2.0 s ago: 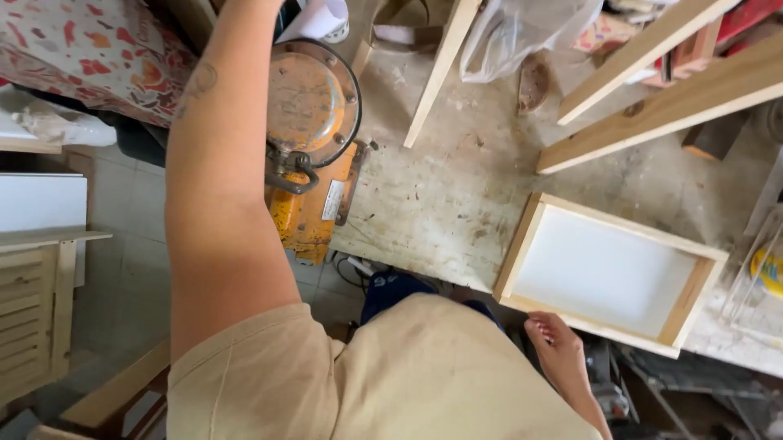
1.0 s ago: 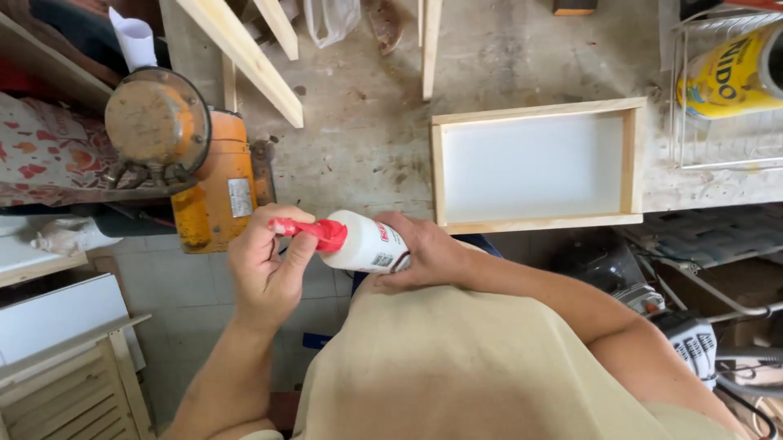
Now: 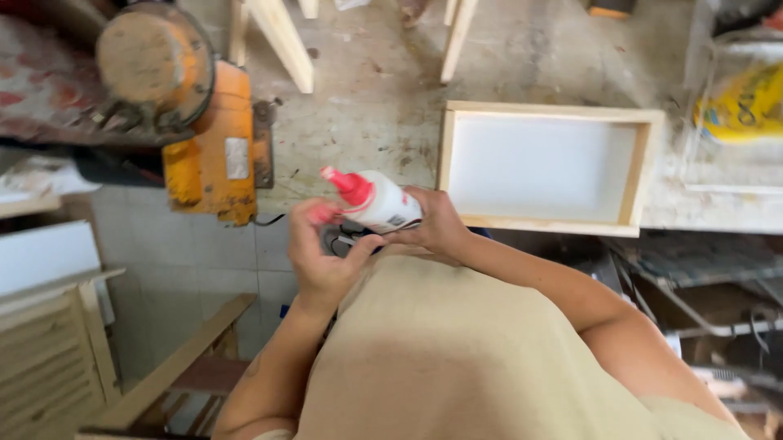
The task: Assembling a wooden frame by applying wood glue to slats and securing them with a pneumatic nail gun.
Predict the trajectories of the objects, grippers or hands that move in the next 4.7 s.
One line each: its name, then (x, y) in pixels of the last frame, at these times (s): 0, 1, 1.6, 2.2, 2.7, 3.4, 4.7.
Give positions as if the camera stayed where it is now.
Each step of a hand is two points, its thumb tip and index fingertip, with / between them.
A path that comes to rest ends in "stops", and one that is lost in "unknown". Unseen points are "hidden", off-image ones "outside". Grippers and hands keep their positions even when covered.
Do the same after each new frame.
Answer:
white glue bottle with red nozzle: (382, 203) (324, 156) (289, 148) (291, 147) (354, 150) (357, 142) (353, 115)
short wooden slat: (447, 153) (447, 153) (430, 167) (460, 195) (480, 192) (491, 200) (487, 224)
left hand: (382, 233)/(335, 209) (345, 169)/(315, 141) (275, 167)/(292, 124) (311, 145)/(344, 108) (360, 131)/(405, 113) (373, 101)/(406, 112) (387, 89)/(433, 89)
right hand: (381, 243)/(392, 205) (433, 165)/(463, 165) (435, 173)/(419, 171) (462, 187)/(452, 197) (468, 218)/(477, 189) (493, 180)/(470, 217) (484, 199)/(460, 235)

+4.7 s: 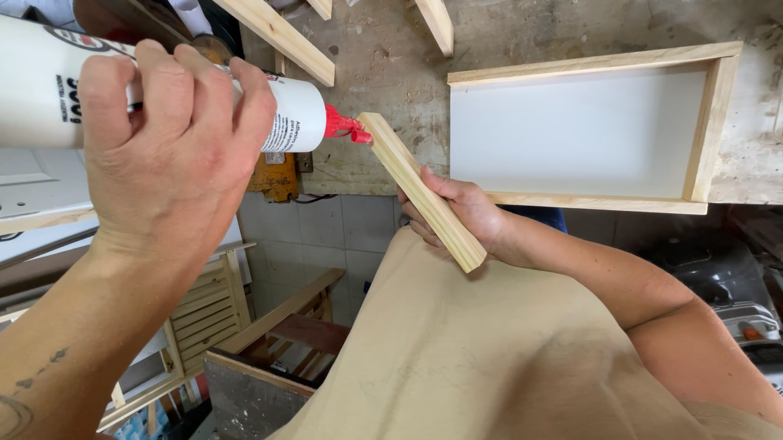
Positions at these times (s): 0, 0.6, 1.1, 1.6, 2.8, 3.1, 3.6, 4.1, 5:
white glue bottle with red nozzle: (153, 98) (155, 96) (151, 98) (155, 110) (220, 190) (247, 214) (238, 220) (151, 146) (241, 160)
short wooden slat: (422, 192) (420, 193) (419, 195) (420, 198) (416, 180) (413, 173) (402, 166) (385, 169) (371, 140)
left hand: (202, 75)/(234, 69) (209, 55)/(225, 52) (204, 59)/(226, 55) (239, 66)/(222, 87) (224, 148)/(258, 176) (299, 181)/(294, 195) (271, 197)/(282, 209) (184, 127)/(203, 148) (253, 185)/(219, 160)
right hand: (424, 167)/(406, 203) (419, 170)/(401, 206) (419, 171)/(400, 207) (420, 173)/(400, 209) (422, 156)/(407, 195) (418, 149)/(396, 185) (408, 142)/(388, 178) (389, 145)/(370, 177) (374, 136)/(384, 148)

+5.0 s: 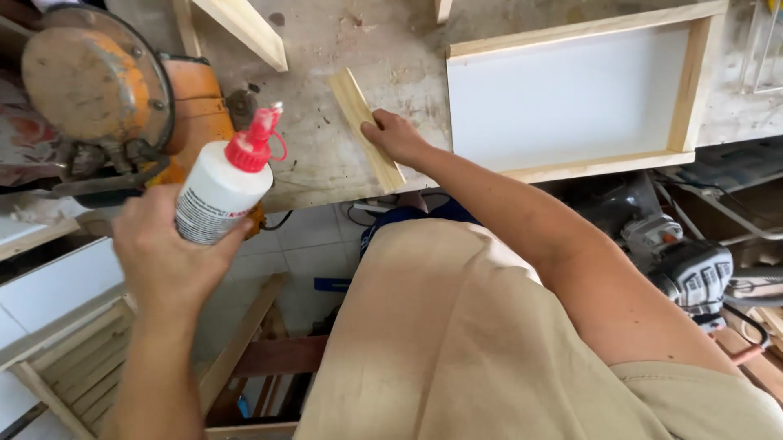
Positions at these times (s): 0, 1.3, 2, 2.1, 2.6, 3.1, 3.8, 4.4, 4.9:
white glue bottle with red nozzle: (223, 193) outside hidden hidden outside outside (692, 401) (288, 271) (289, 223)
short wooden slat: (695, 83) (750, 125) (767, 157) (769, 156) (729, 153) (714, 149) (567, 179) (464, 156) (436, 143)
left hand: (249, 224)/(188, 200) outside outside outside outside outside (577, 279)/(574, 307) (340, 268)/(289, 254) (348, 218)/(299, 200)
right hand: (362, 123)/(373, 136) outside/(690, 93) outside/(705, 105) outside/(710, 100) (782, 142)/(675, 106) (759, 137)/(667, 105) (601, 170)/(532, 139) (477, 150)/(443, 125) (444, 138)/(430, 139)

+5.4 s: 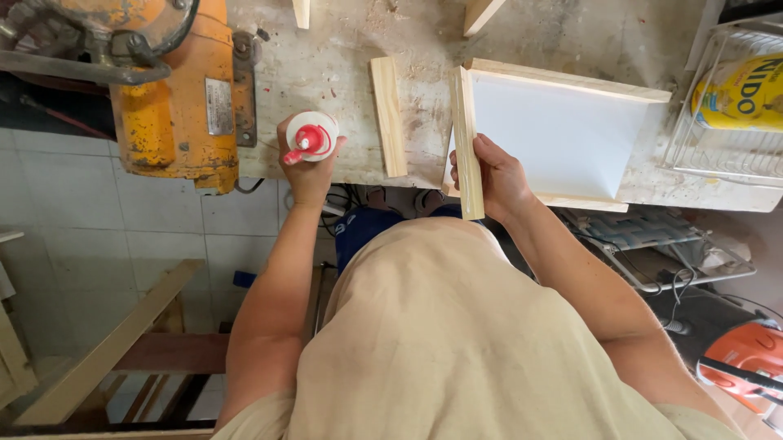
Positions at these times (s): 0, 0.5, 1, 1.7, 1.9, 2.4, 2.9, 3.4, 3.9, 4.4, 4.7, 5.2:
white glue bottle with red nozzle: (312, 137) (311, 130) (312, 131) (312, 131) (312, 131) (312, 131) (312, 131) (312, 131) (316, 122) (578, 28) hidden hidden
short wooden slat: (466, 143) (469, 141) (552, 147) (600, 175) (613, 174) (654, 170) (470, 143) (439, 122) stops
long wooden slat: (551, 200) (551, 200) (551, 200) (551, 200) (551, 200) (551, 200) (551, 200) (551, 200) (552, 186) (641, 122) (632, 145) (645, 170)
left hand: (347, 137)/(302, 117) (341, 146)/(293, 118) (392, 204)/(387, 198) (469, 194)/(468, 191) (493, 189)/(487, 189) (526, 203)/(521, 197) (463, 182)/(452, 183) (350, 197)/(333, 191) (352, 132)/(310, 114) outside unknown
right hand: (476, 140)/(458, 135) (479, 138)/(461, 132) (561, 148)/(549, 144) (602, 182)/(588, 167) (615, 181)/(600, 166) (654, 175)/(642, 168) (471, 148)/(469, 143) (453, 137)/(469, 119) (557, 195)/(564, 188) (698, 102)/(638, 142) (682, 91)/(624, 139) (683, 105)/(634, 154)

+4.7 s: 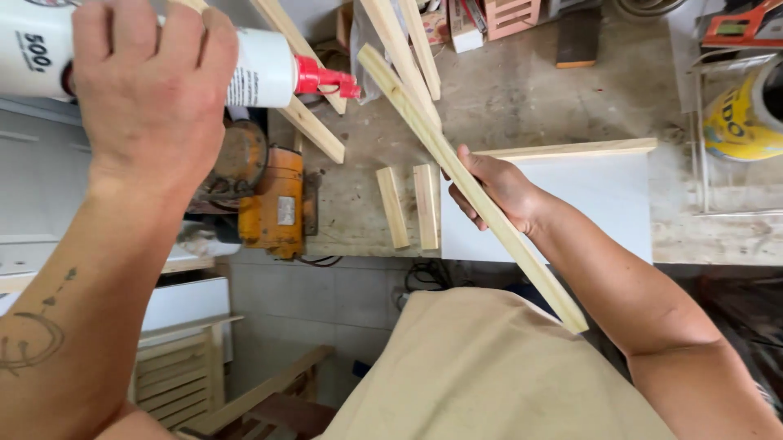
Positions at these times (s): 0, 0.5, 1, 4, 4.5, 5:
white glue bottle with red nozzle: (147, 61) (172, 46) (298, 194) (345, 205) stops
long wooden slat: (473, 189) (491, 205) (512, 194) (555, 230) (557, 226) (584, 230)
left hand: (173, 42)/(205, 20) (198, 40)/(234, 15) (338, 198)/(289, 182) unknown
right hand: (460, 146)/(455, 186) (462, 154)/(460, 194) (519, 217)/(534, 194) (512, 247)/(518, 235) (511, 247)/(516, 237) (508, 255)/(511, 241)

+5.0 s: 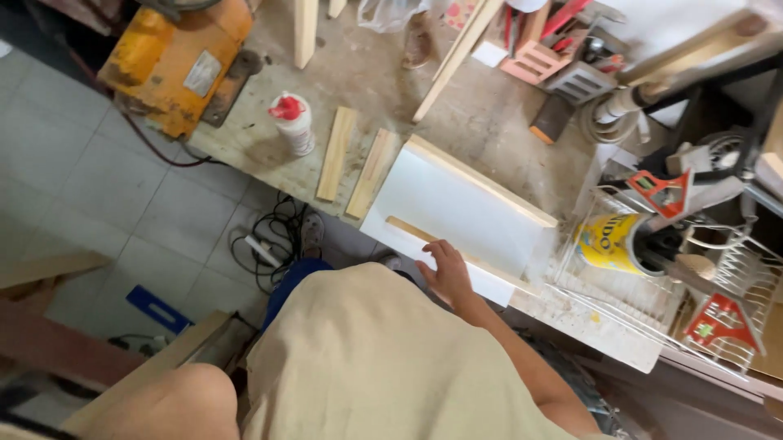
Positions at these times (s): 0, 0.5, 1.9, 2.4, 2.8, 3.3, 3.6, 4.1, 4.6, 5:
black pneumatic nail gun: hidden hidden (67, 43) outside outside (202, 213) (448, 231) (483, 222) (480, 220) (493, 222)
left hand: outside/(272, 438) outside (82, 38)/(74, 50) (16, 92)/outside outside (234, 305)/(225, 282) (410, 280)/(420, 238) (410, 252)/(424, 205) (426, 268)/(411, 237) (411, 281)/(388, 267)
right hand: (418, 262)/(425, 251) (379, 250)/(386, 242) unknown

